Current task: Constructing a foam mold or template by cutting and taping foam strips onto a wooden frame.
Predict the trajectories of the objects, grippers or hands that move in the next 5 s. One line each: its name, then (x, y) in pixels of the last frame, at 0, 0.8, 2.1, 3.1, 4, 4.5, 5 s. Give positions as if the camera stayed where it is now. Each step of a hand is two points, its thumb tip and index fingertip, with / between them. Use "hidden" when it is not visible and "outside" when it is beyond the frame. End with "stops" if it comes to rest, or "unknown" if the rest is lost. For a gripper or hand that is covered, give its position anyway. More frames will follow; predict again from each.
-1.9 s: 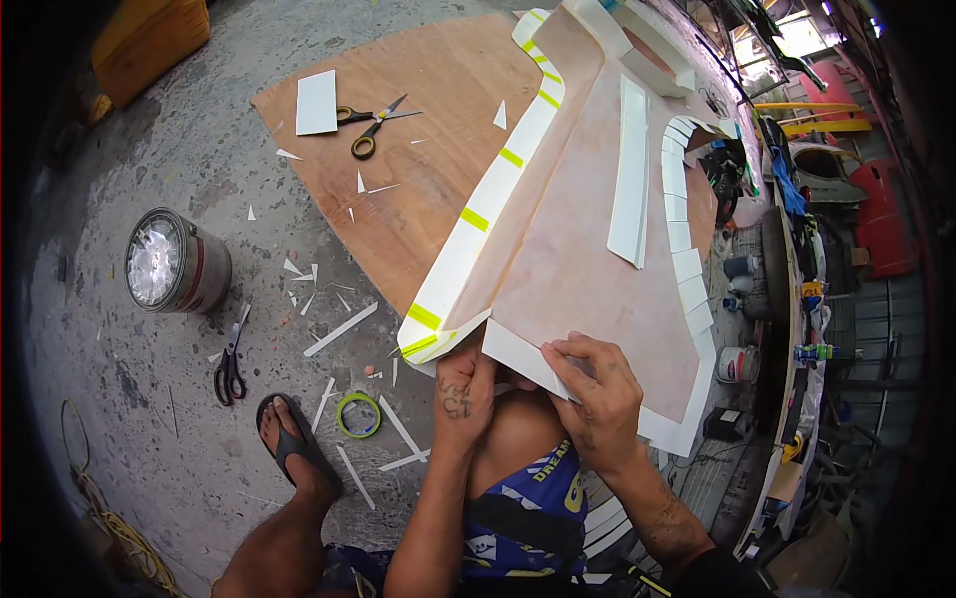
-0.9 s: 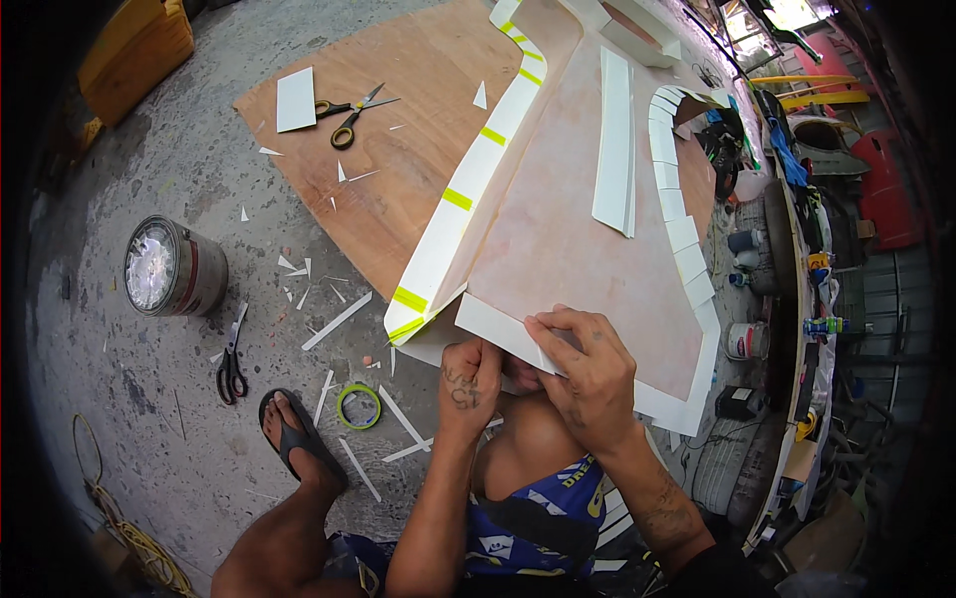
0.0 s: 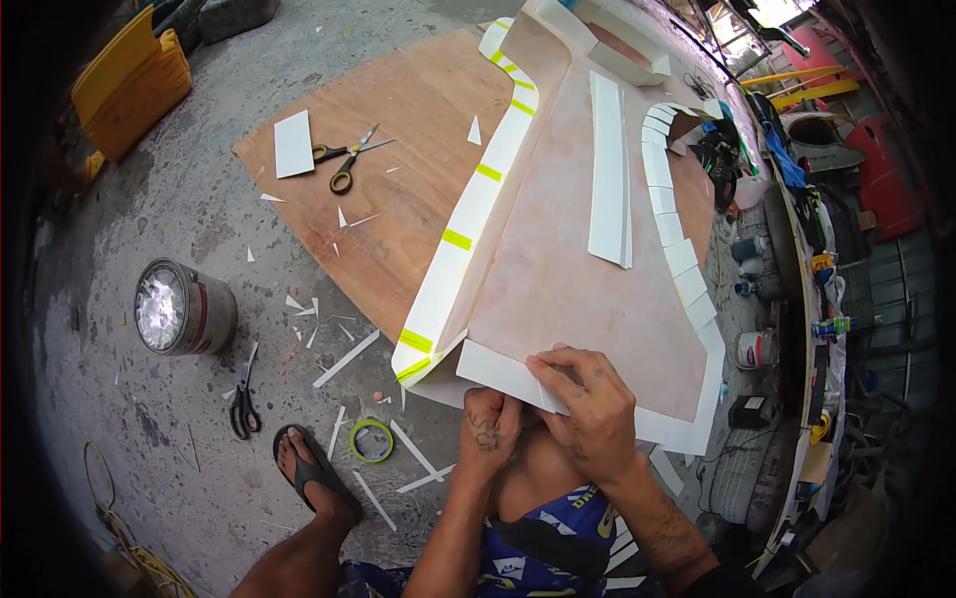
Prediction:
short white foam strip: (511, 375) (508, 381) (519, 372) (512, 377) (514, 369) (527, 353) (521, 361)
left hand: (515, 389)/(525, 392) (511, 385)/(515, 377) (494, 351)/(512, 351) (499, 368)/(507, 342) (483, 359)/(507, 341) (500, 370)/(485, 335) (504, 370)/(484, 336)
right hand: (542, 406)/(533, 360) (544, 412)/(541, 369) (509, 386)/(490, 334) (512, 396)/(488, 336) (501, 389)/(490, 334) (510, 365)/(494, 326) (511, 374)/(492, 331)

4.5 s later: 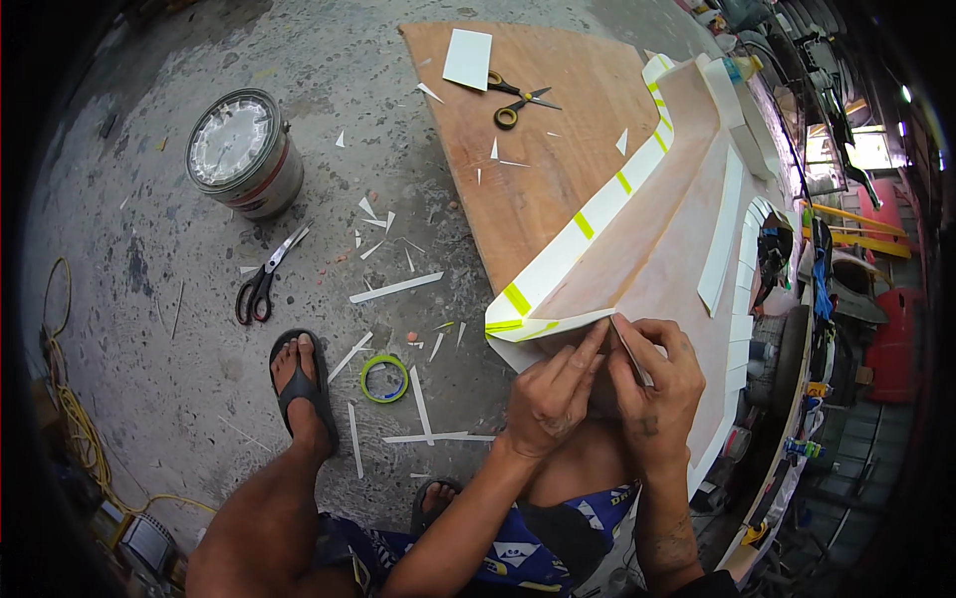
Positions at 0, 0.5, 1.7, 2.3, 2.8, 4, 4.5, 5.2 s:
short white foam strip: (632, 351) (622, 356) (633, 358) (597, 368) (557, 351) (572, 349) (619, 335) (624, 349)
left hand: (590, 358)/(598, 321) (592, 359)/(598, 321) (585, 367)/(593, 334) (569, 373)/(565, 349) (559, 372)/(556, 365) (569, 352)/(572, 358) (607, 344)/(604, 354) (614, 366)/(609, 378)
right hand: (615, 356)/(622, 317) (609, 364)/(617, 320) (614, 365)/(619, 318) (612, 403)/(643, 346) (612, 474)/(566, 447) (603, 406)/(622, 361) (632, 384)/(641, 352) (640, 396)/(645, 359)

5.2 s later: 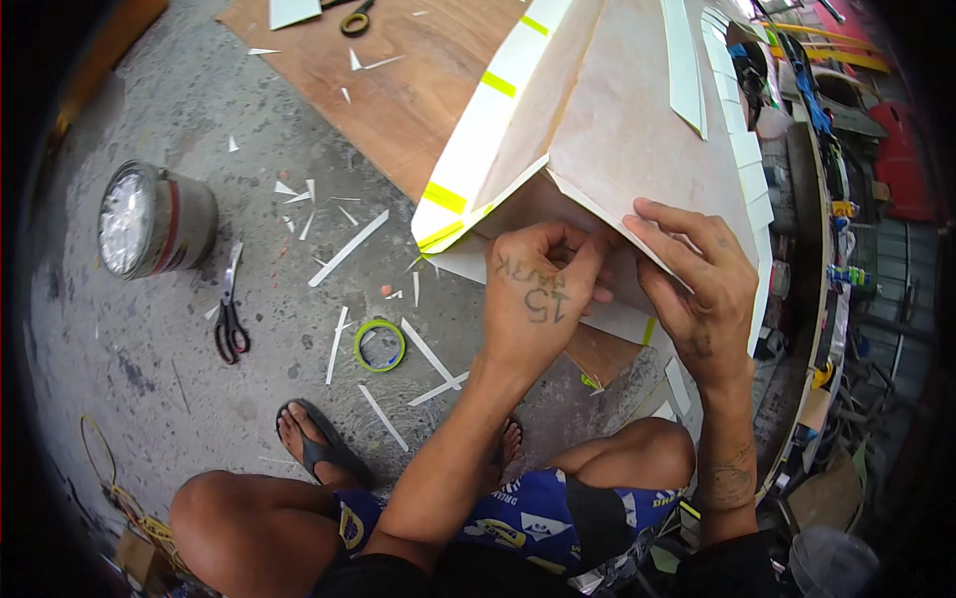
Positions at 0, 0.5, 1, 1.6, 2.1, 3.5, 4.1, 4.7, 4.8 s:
scissors with black and red handles: (229, 306) (229, 306) (229, 306) (235, 310) (553, 295) (622, 255) (633, 259) (649, 278) (650, 280)
short white foam strip: (605, 214) (606, 207) (590, 181) (593, 202) (589, 201) (584, 183) stops
left hand: (600, 240)/(603, 255) (589, 232)/(598, 263) (303, 263)/(300, 274) (228, 290)/(234, 296) (567, 286)/(577, 287) (646, 285)/(647, 271) (658, 307)/(668, 293) (680, 311)/(690, 311) (681, 311)/(691, 316)
right hand: (648, 268)/(635, 218) (651, 261)/(634, 217) (642, 236)/(639, 206) (641, 258)/(639, 221) (620, 250)/(600, 160) (657, 263)/(595, 169) (660, 270)/(593, 169) (664, 285)/(597, 169) (666, 286)/(599, 168)

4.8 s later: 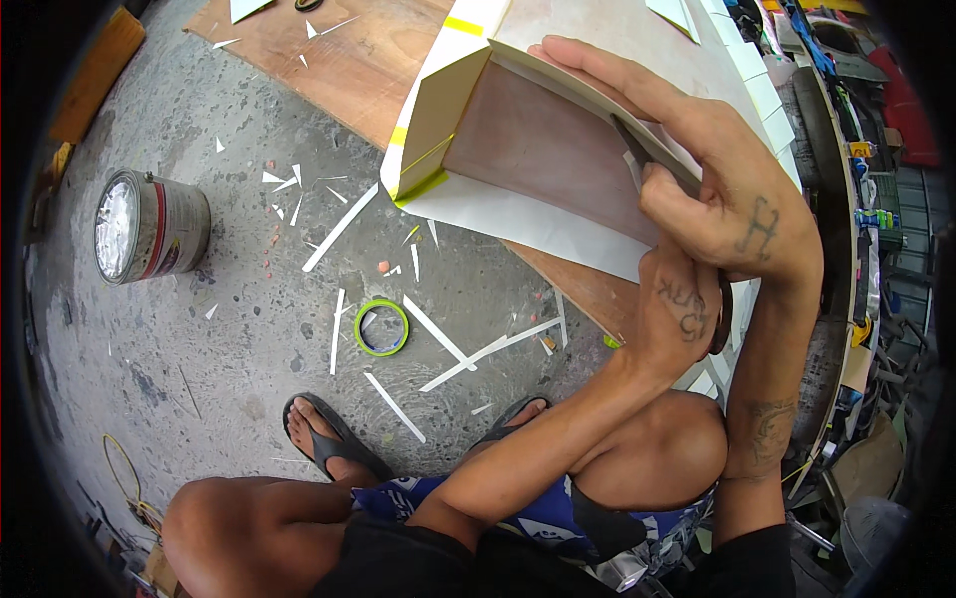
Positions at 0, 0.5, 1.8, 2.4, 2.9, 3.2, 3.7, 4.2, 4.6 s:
scissors with black and red handles: (666, 209) (633, 229) (556, 177) (572, 193) (584, 196) (592, 195) (593, 203) (590, 202) (602, 221)
short white foam strip: (560, 73) (565, 80) (560, 83) (549, 77) (552, 77) (555, 79) (569, 99) stops
left hand: (708, 243)/(721, 249) (659, 226)/(664, 208) (583, 177)/(579, 189) (599, 192)/(604, 199) (611, 189)/(623, 185) (620, 181)/(646, 177) (611, 188)/(659, 204) (620, 201)/(656, 197) (612, 210)/(632, 196)
right hand: (681, 190)/(568, 61) (676, 193)/(566, 68) (658, 178)/(552, 48) (633, 155)/(546, 46) (635, 159)/(550, 49) (637, 156)/(547, 50) (635, 164)/(543, 60) (635, 161)/(551, 51) (633, 181)/(543, 69)

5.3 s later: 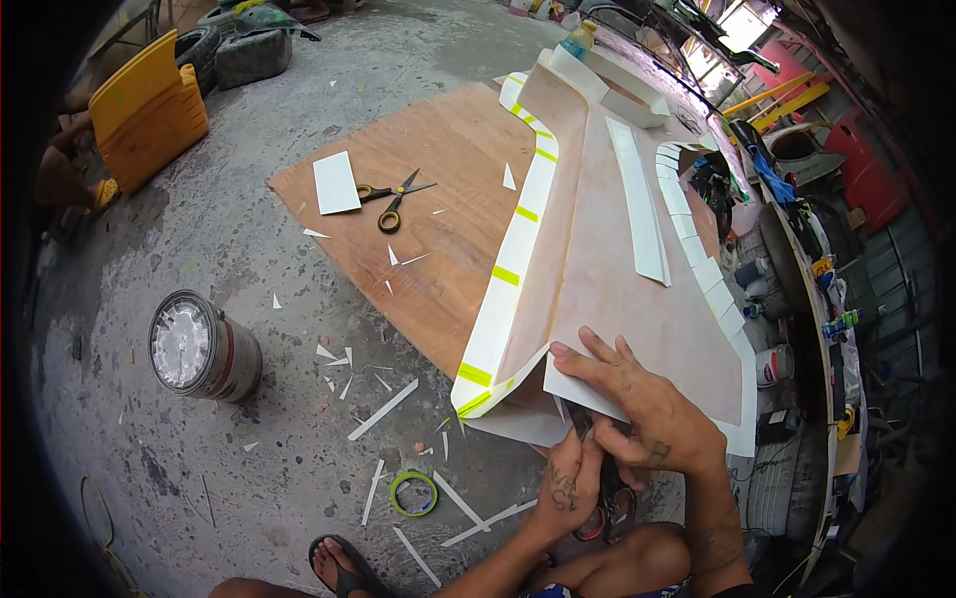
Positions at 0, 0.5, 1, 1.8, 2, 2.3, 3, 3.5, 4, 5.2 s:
scissors with black and red handles: (592, 456) (592, 462) (599, 456) (602, 434) (569, 469) (338, 385) (308, 454) stops
short white foam strip: (583, 386) (584, 391) (588, 391) (589, 380) (581, 380) (598, 385) (535, 363) (525, 367) (531, 370) (514, 361)
left hand: (596, 430)/(617, 429) (596, 430)/(619, 441) (603, 430)/(617, 443) (614, 428)/(618, 429) (583, 461)/(588, 462) (345, 370)/(348, 390) (494, 380)/(508, 333) (497, 382)/(497, 348) (500, 390)/(507, 355) (490, 376)/(508, 351)
right hand: (607, 423)/(565, 356) (614, 423)/(567, 357) (620, 419)/(570, 352) (616, 408)/(579, 350) (591, 418)/(568, 347) (644, 483)/(649, 425) (590, 383)/(536, 375) (559, 390)/(531, 359) (556, 389)/(539, 364) (554, 376)/(530, 364)

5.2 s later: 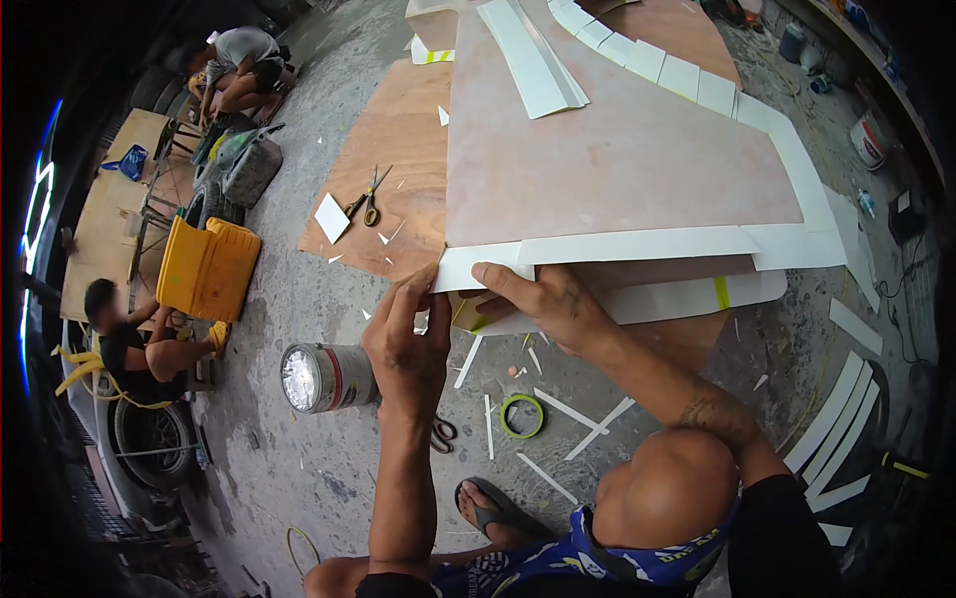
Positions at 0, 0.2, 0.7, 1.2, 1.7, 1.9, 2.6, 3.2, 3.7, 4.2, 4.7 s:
short white foam strip: (481, 268) (476, 269) (478, 271) (485, 267) (502, 262) (494, 264) (522, 258) (533, 260) (546, 232) (545, 247) (540, 264)
left hand: (438, 294)/(433, 268) (434, 296)/(427, 269) (432, 295)/(432, 273) (452, 310)/(431, 252) (484, 300)/(485, 250) (439, 323)/(434, 265) (433, 432)/(432, 425) (547, 294)/(561, 302) (556, 248)/(577, 251) (552, 258)/(576, 261) (549, 265)/(571, 265)
right hand: (481, 268)/(476, 266) (483, 270)/(475, 269) (485, 274)/(475, 269) (488, 270)/(480, 266) (537, 252)/(507, 253) (543, 254)/(516, 252) (565, 247)/(553, 252) (573, 283)/(544, 243) (580, 245)/(552, 221) (588, 257)/(551, 230) (592, 270)/(552, 237)

